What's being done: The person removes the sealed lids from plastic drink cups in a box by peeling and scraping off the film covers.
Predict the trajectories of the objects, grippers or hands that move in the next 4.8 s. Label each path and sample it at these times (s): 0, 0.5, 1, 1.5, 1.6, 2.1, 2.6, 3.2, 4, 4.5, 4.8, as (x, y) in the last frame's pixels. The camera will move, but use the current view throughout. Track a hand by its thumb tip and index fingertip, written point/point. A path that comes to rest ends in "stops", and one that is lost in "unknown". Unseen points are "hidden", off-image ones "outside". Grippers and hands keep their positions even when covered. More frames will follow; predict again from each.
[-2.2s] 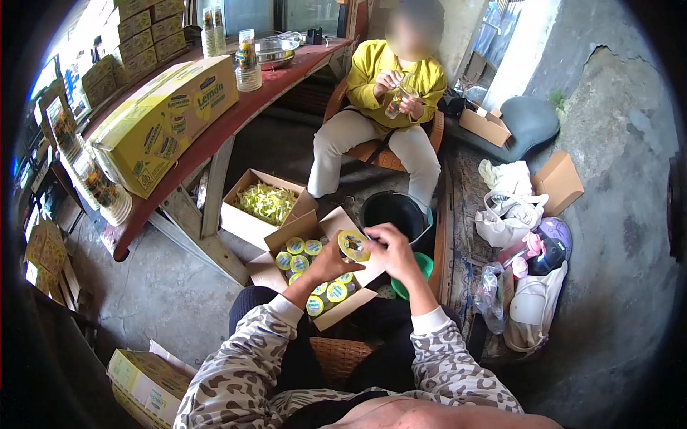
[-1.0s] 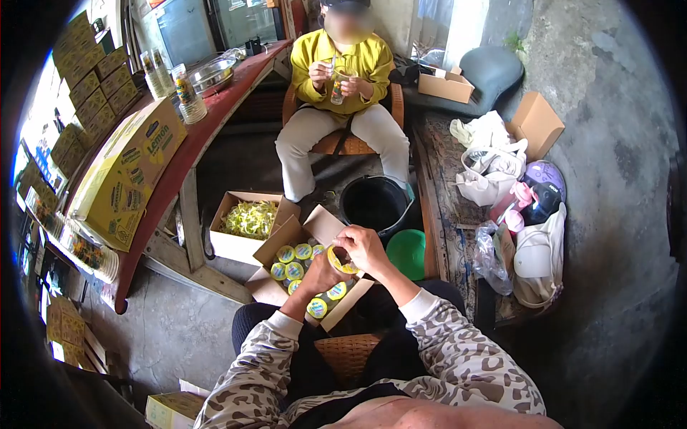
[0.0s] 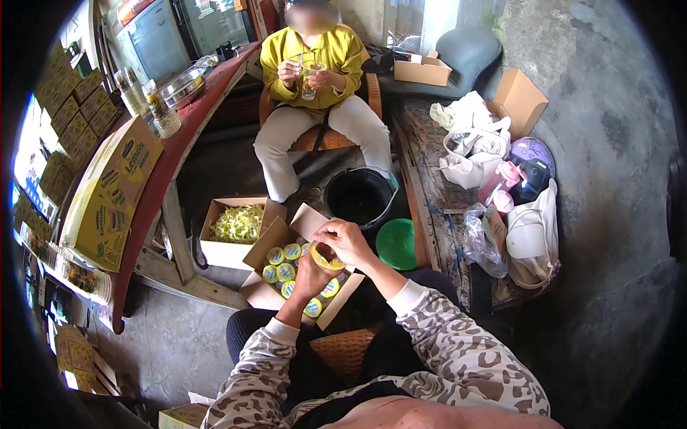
left hand: (344, 266)/(332, 246) (346, 261)/(329, 245) (345, 260)/(326, 242) (344, 265)/(330, 240) (343, 271)/(334, 245) (337, 274)/(328, 247) (335, 263)/(322, 244) (337, 272)/(324, 247) (331, 285)/(326, 263) (334, 275)/(317, 249) (328, 273)/(312, 244)
right hand: (315, 239)/(317, 236) (323, 224)/(327, 227) (333, 217)/(334, 223) (329, 212)/(326, 218) (322, 217)/(320, 224) (323, 214)/(318, 225) (317, 235)/(329, 223) (319, 248)/(323, 237) (311, 257)/(317, 250) (329, 224)/(335, 228) (330, 228)/(331, 220)

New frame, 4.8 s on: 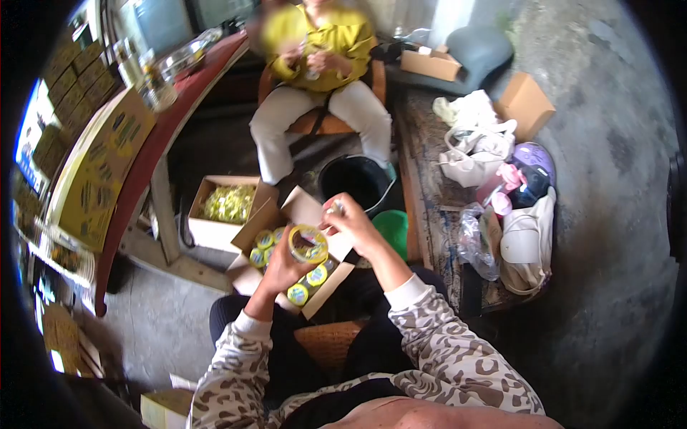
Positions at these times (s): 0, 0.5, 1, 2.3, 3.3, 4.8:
yellow film lid: (308, 243) (311, 243) (311, 253) (319, 250) (315, 257) (360, 192)
left hand: (320, 263)/(304, 232) (320, 263)/(303, 231) (327, 276)/(309, 232) (323, 266)/(312, 243) (321, 280)/(316, 258) (331, 260)/(308, 236)
right hand: (324, 216)/(326, 208) (307, 232)/(315, 226) (306, 246)/(311, 236) (308, 233)/(317, 232) (305, 245)/(311, 241) (367, 186)/(356, 194)

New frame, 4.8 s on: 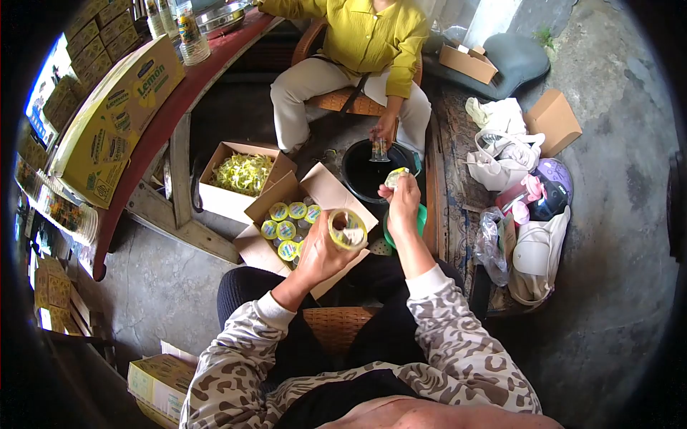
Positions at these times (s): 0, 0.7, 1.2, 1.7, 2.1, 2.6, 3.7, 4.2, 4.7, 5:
clear plastic cup with yellow rim: (346, 230) (339, 229) (339, 232) (342, 227) (349, 225) (336, 221) (338, 224) (336, 219) (306, 202) (312, 205)
yellow film lid: (396, 178) hidden hidden hidden (360, 194) (384, 185) (359, 212) (360, 206) (382, 189) (388, 186)
left hand: (360, 243)/(340, 215) (351, 244)/(340, 215) (351, 247)/(336, 221) (353, 245)/(340, 216) (354, 229)/(341, 210) (349, 236)/(331, 202) (353, 244)/(340, 205) (350, 239)/(336, 206) (328, 211)/(303, 185) (331, 217)/(310, 185)
right hand: (404, 173)/(391, 180) (336, 224)/(348, 209) (338, 222)/(343, 215) (342, 212)/(347, 211) (367, 188)/(362, 199) (392, 175)/(384, 168) (351, 201)/(349, 205) (348, 199)/(351, 202) (390, 171)/(383, 175) (394, 170)/(388, 170)

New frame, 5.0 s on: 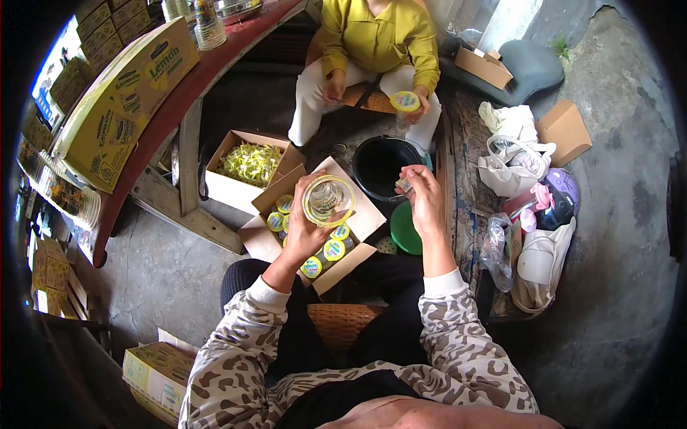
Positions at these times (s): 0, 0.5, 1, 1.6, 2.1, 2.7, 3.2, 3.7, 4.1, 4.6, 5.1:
clear plastic cup with yellow rim: (327, 201) (320, 192) (311, 177) (261, 165) (238, 168) (261, 162) (301, 166) (302, 166) (312, 170) stops
yellow film lid: (404, 186) (388, 191) (374, 206) (267, 170) hidden hidden hidden hidden hidden hidden hidden
small metal knife blade: hidden hidden hidden hidden hidden hidden hidden (486, 206) (486, 206) (403, 170) (335, 146)
left hand: (346, 214)/(326, 180) (343, 204)/(319, 175) (332, 187)/(307, 161) (279, 171)/(257, 153) (253, 167)/(231, 159) (275, 164)/(255, 154) (320, 170)/(303, 159) (319, 176)/(300, 156) (323, 183)/(304, 155) (328, 180)/(306, 153) (329, 183)/(304, 157)
right hand: (411, 169)/(404, 169) (391, 179)/(385, 176) (369, 196)/(366, 197) (265, 164)/(264, 161) (250, 157)/(252, 154) (260, 152)/(262, 150) (377, 192)/(377, 188) (476, 234)/(476, 232) (469, 214)/(477, 210) (475, 202)/(478, 202) (396, 140)/(392, 138)

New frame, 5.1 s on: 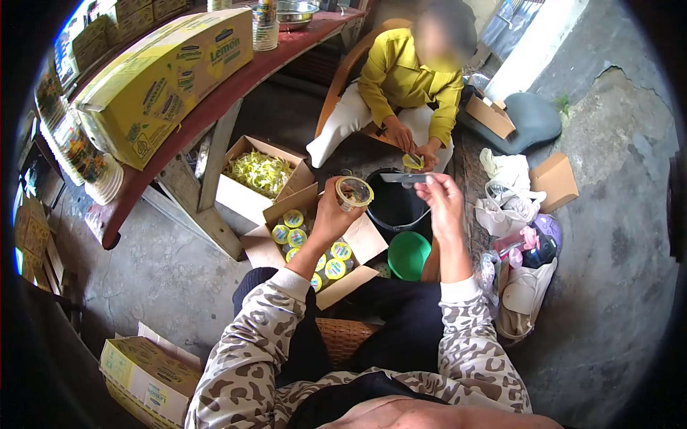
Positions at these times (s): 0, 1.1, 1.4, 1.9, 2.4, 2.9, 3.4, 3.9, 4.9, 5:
clear plastic cup with yellow rim: (353, 193) (356, 199) (355, 201) (359, 204) (354, 210) (364, 221) (360, 220) (367, 221) (366, 227) (366, 227)
small metal knife blade: (404, 178) (393, 199) (396, 201) (406, 205) (405, 209) (412, 214) stops
left hand: (364, 207)/(344, 178) (369, 212)/(352, 186) (368, 215)/(351, 184) (374, 218)/(351, 189) (371, 218)/(345, 197) (378, 230)/(355, 208) (376, 229)/(354, 207) (381, 232)/(366, 207) (375, 230)/(372, 223) (375, 231)/(371, 224)
right hand: (430, 179)/(426, 176) (394, 216)/(395, 207) (390, 219)/(393, 210) (391, 222)/(393, 217) (385, 226)/(388, 222) (388, 224)/(391, 219) (386, 226)/(389, 221) (388, 226)/(390, 222) (384, 229)/(387, 224) (384, 229)/(386, 224)

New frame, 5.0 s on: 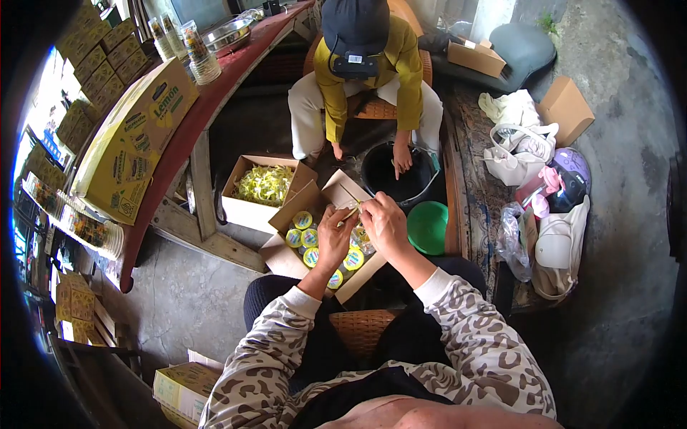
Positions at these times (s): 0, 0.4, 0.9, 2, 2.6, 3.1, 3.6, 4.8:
small metal knife blade: (351, 196) (351, 199) hidden (366, 196) (357, 200) (355, 199) (359, 198) (365, 194)

